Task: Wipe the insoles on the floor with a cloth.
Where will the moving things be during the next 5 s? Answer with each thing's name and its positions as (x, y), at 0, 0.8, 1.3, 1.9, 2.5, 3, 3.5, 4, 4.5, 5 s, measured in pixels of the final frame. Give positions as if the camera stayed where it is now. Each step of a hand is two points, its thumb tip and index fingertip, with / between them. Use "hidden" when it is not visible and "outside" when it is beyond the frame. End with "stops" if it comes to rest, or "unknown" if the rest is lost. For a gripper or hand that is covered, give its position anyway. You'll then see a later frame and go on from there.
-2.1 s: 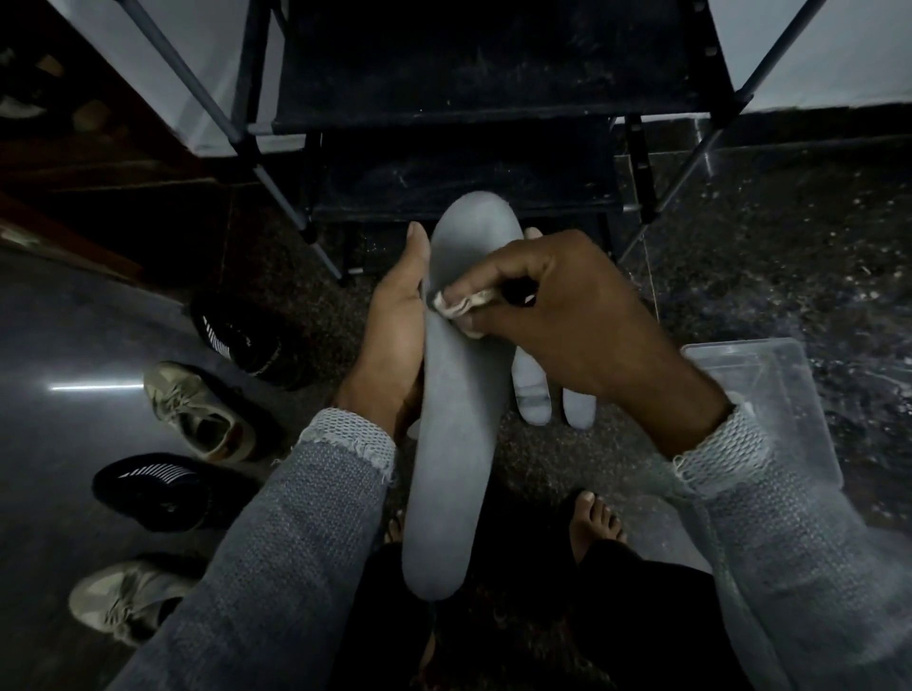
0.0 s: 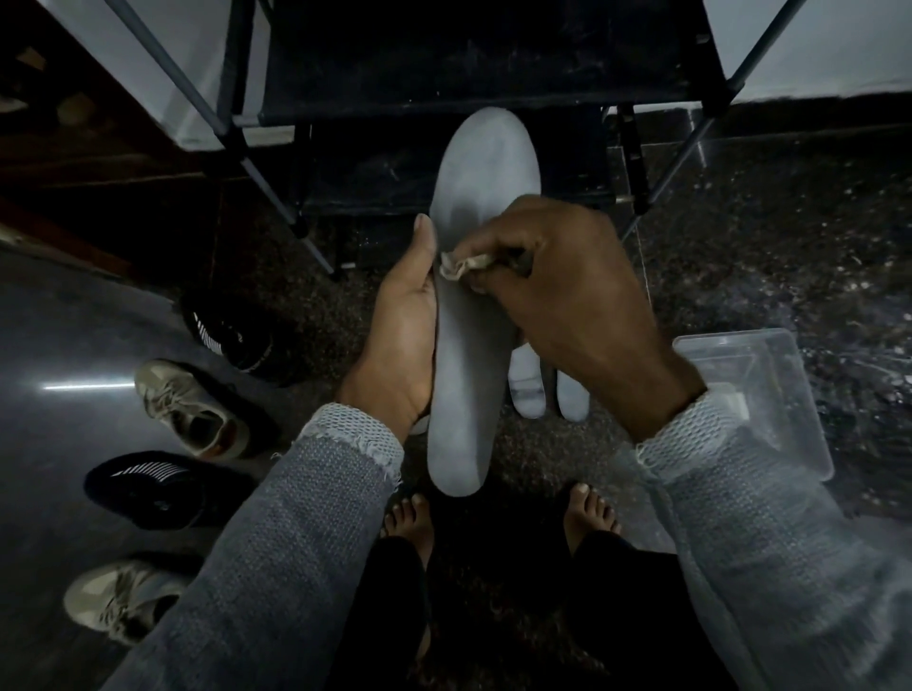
plain grey insole: (476, 302) (451, 287) (446, 282) (455, 284) (432, 277) (418, 272) (433, 263) (458, 245) (476, 294) (460, 294)
small crumpled white cloth: (463, 265) (458, 354) (458, 337) (485, 277) (433, 355) (439, 378) (488, 314) (504, 292) (519, 313) (492, 324)
left hand: (432, 230)/(513, 248) (398, 214)/(507, 227) (393, 216)/(501, 221) (415, 219)/(510, 249) unknown
right hand: (468, 266)/(452, 257) (471, 351)/(444, 351) (467, 332)/(446, 328) (485, 279)/(467, 274) (435, 355)/(417, 350) (437, 382)/(420, 373) (482, 324)/(474, 313) (493, 299)/(488, 291) (508, 316)/(504, 309) (483, 324)/(485, 319)

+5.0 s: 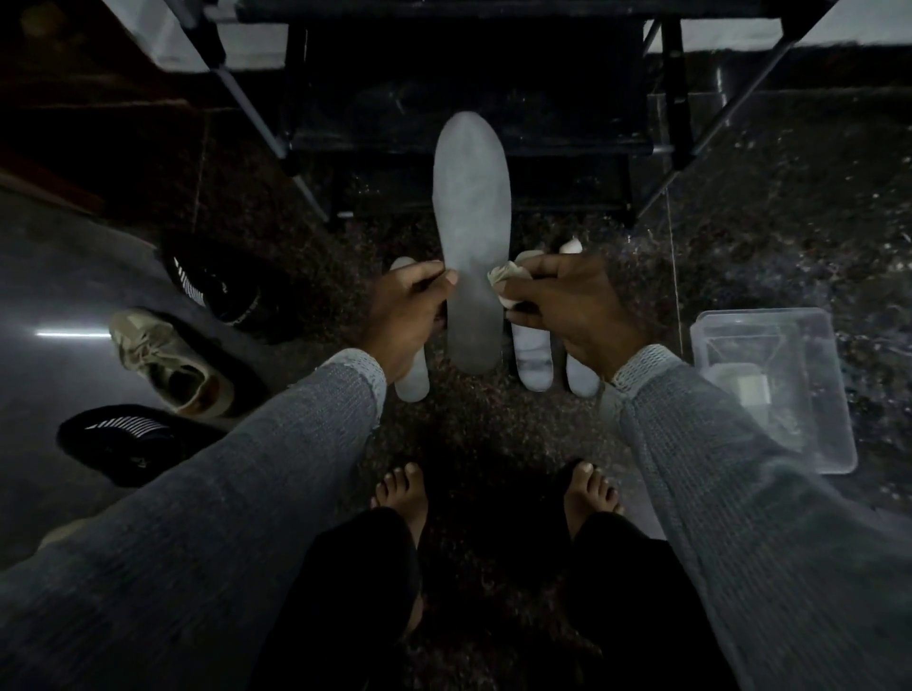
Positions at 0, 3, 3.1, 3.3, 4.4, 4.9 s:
plain grey insole: (473, 242) (451, 302) (451, 302) (451, 302) hidden hidden
grey insole with white swirls: (412, 368) (399, 304) (410, 293) (424, 270) hidden hidden
small crumpled white cloth: (507, 281) (429, 336) (430, 321) (441, 289) (538, 263) (534, 235)
left hand: (453, 274)/(455, 271) (411, 470)/(396, 474) (411, 468)/(398, 469) (416, 447)/(417, 440) (337, 122)/(517, 167) (380, 103)/(524, 135)
right hand: (496, 281)/(500, 275) (421, 340)/(424, 333) (424, 327)/(425, 320) (434, 294)/(437, 291) (528, 277)/(511, 256) (529, 237)/(512, 232)

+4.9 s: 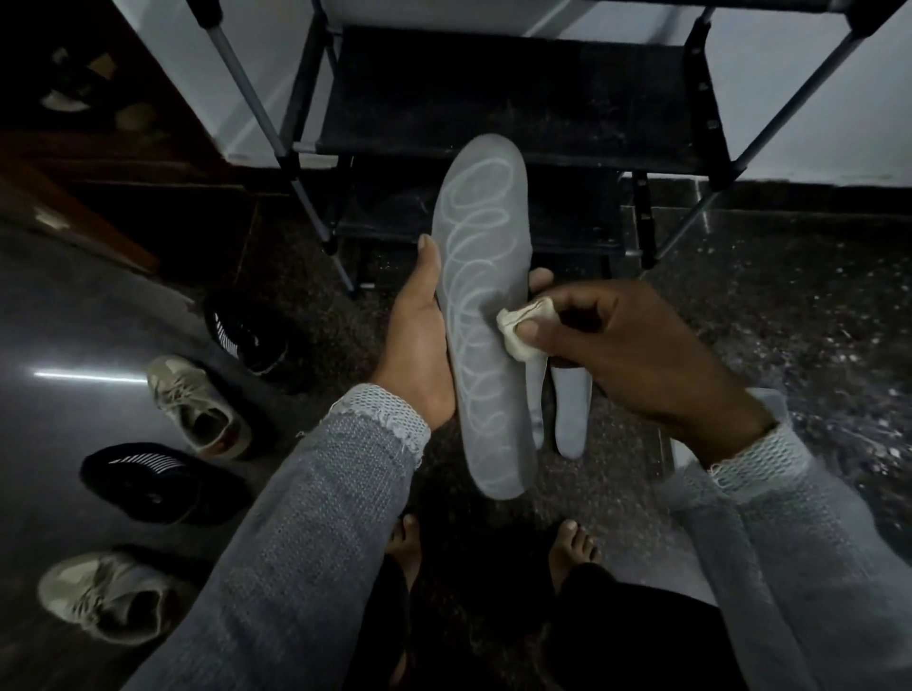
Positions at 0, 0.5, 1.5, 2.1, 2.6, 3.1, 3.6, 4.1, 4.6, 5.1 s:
grey insole with white swirls: (486, 316) (487, 324) (470, 322) (468, 302) (471, 303) (482, 324) (474, 352) (490, 381) (496, 385) (495, 393)
small crumpled white cloth: (524, 325) (524, 277) (500, 305) (525, 275) (506, 271) (510, 284) (487, 308) (532, 240) (545, 239) (534, 243)
left hand: (430, 239)/(520, 261) (472, 246)/(525, 269) (473, 265)/(507, 289) (506, 292)/(507, 286) (505, 301)/(516, 298) (453, 248)/(504, 260) (431, 252)/(489, 279) (467, 259)/(533, 280) (476, 263)/(543, 283) (482, 267)/(542, 291)
right hand: (521, 326)/(510, 321) (521, 278)/(529, 266) (510, 304)/(526, 268) (531, 260)/(542, 227) (499, 275)/(497, 261) (506, 271)/(508, 263) (478, 299)/(475, 291) (540, 234)/(529, 217) (556, 235)/(541, 221) (549, 246)/(532, 231)

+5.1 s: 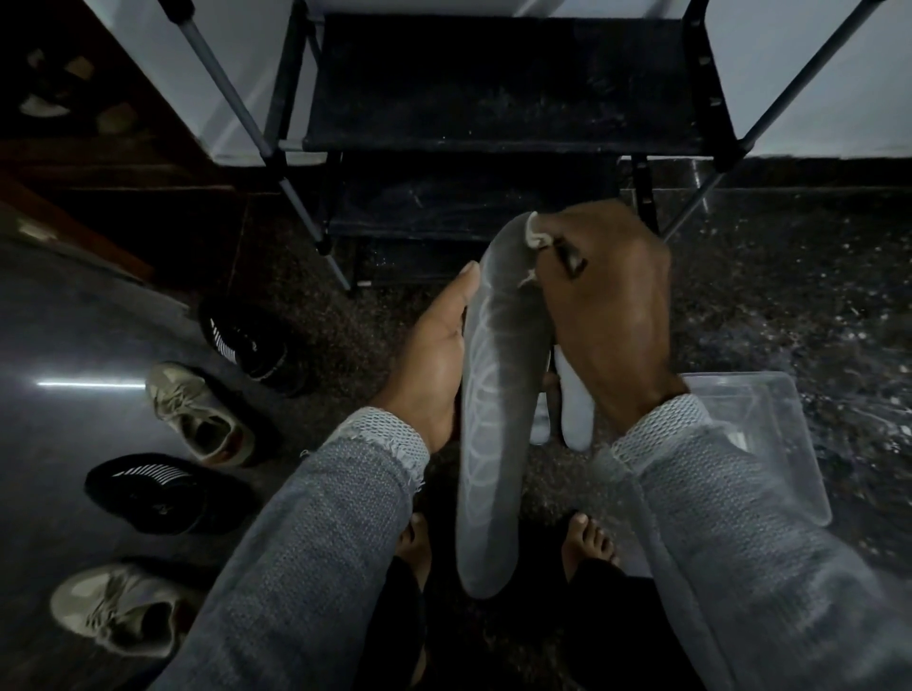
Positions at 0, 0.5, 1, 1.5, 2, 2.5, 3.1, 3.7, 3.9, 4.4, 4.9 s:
grey insole with white swirls: (502, 399) (498, 398) (494, 399) (489, 399) (491, 400) (491, 392) (486, 392) (480, 380) (477, 378) (472, 376) (468, 377)
small crumpled white cloth: (536, 239) (516, 252) (500, 260) (505, 255) (532, 249) (527, 261) (480, 287) (460, 295) (469, 297) (457, 307) (453, 324)
left hand: (482, 268)/(546, 289) (472, 265)/(539, 288) (469, 264)/(535, 289) (470, 264)/(532, 286) (472, 263)/(537, 286) (455, 261)/(531, 285) (446, 258)/(519, 283) (429, 252)/(502, 276) (425, 255)/(505, 279) (414, 253)/(492, 275) (411, 248)/(493, 289)
right hand: (552, 242)/(533, 227) (529, 252)/(513, 241) (513, 260)/(498, 244) (518, 255)/(503, 243) (543, 245)/(529, 237) (534, 257)/(518, 248) (493, 279)/(473, 269) (470, 291)/(453, 279) (473, 287)/(459, 283) (462, 295)/(445, 288) (456, 320)/(435, 304)

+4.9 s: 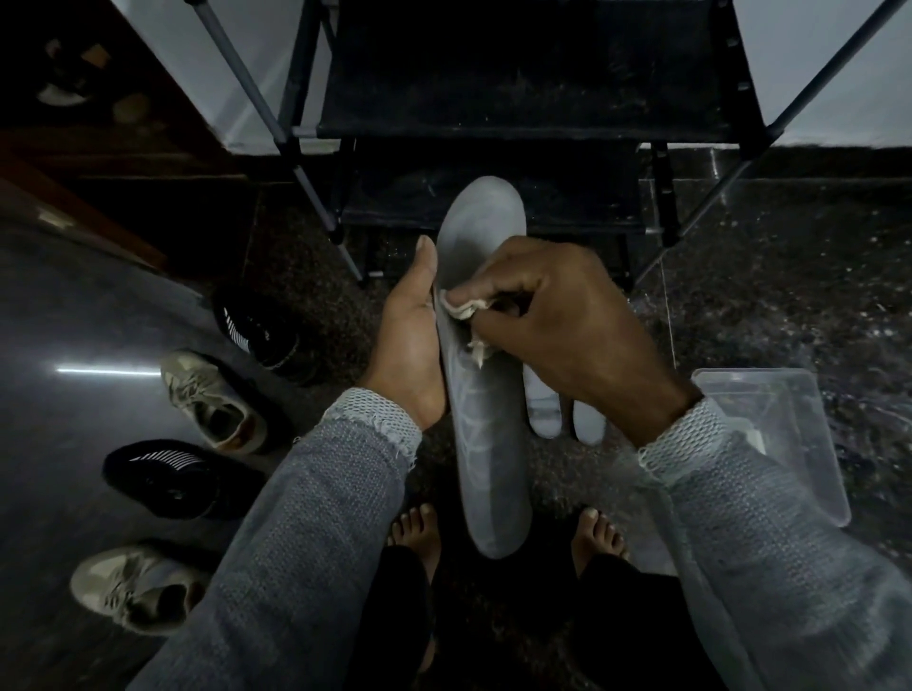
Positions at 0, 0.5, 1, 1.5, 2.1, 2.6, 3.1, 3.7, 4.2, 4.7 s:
small crumpled white cloth: (469, 313) (462, 317) (468, 314) (460, 325) (498, 286) (507, 276) (519, 266) (507, 277) (470, 314) (462, 315)
left hand: (427, 236)/(510, 279) (429, 240)/(529, 270) (426, 239)/(509, 267) (418, 233)/(509, 263) (426, 232)/(522, 257) (437, 238)/(517, 267) (446, 239)/(528, 263) (438, 236)/(518, 262) (418, 233)/(508, 258) (420, 234)/(509, 256)
right hand: (472, 309)/(451, 292) (468, 310)/(447, 296) (473, 303)/(452, 290) (459, 316)/(444, 302) (507, 280)/(493, 270) (516, 268)/(499, 257) (524, 257)/(510, 245) (514, 272)/(499, 263) (468, 310)/(456, 297) (466, 313)/(446, 303)

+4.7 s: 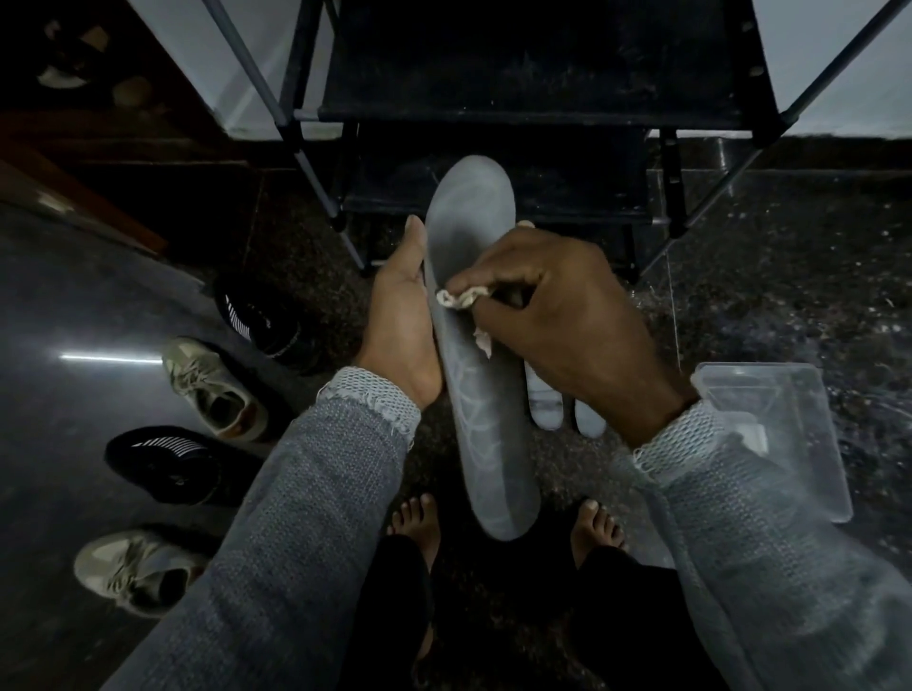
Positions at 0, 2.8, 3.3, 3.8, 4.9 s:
grey insole with white swirls: (477, 349) hidden (471, 308) (489, 304) (481, 321)
small crumpled white cloth: (465, 302) (465, 296) (459, 294) (493, 254) (468, 284)
right hand: (469, 300)/(448, 289) (473, 292)/(449, 287) (467, 287)/(443, 279) (507, 246)/(488, 239) (480, 278)/(450, 268)

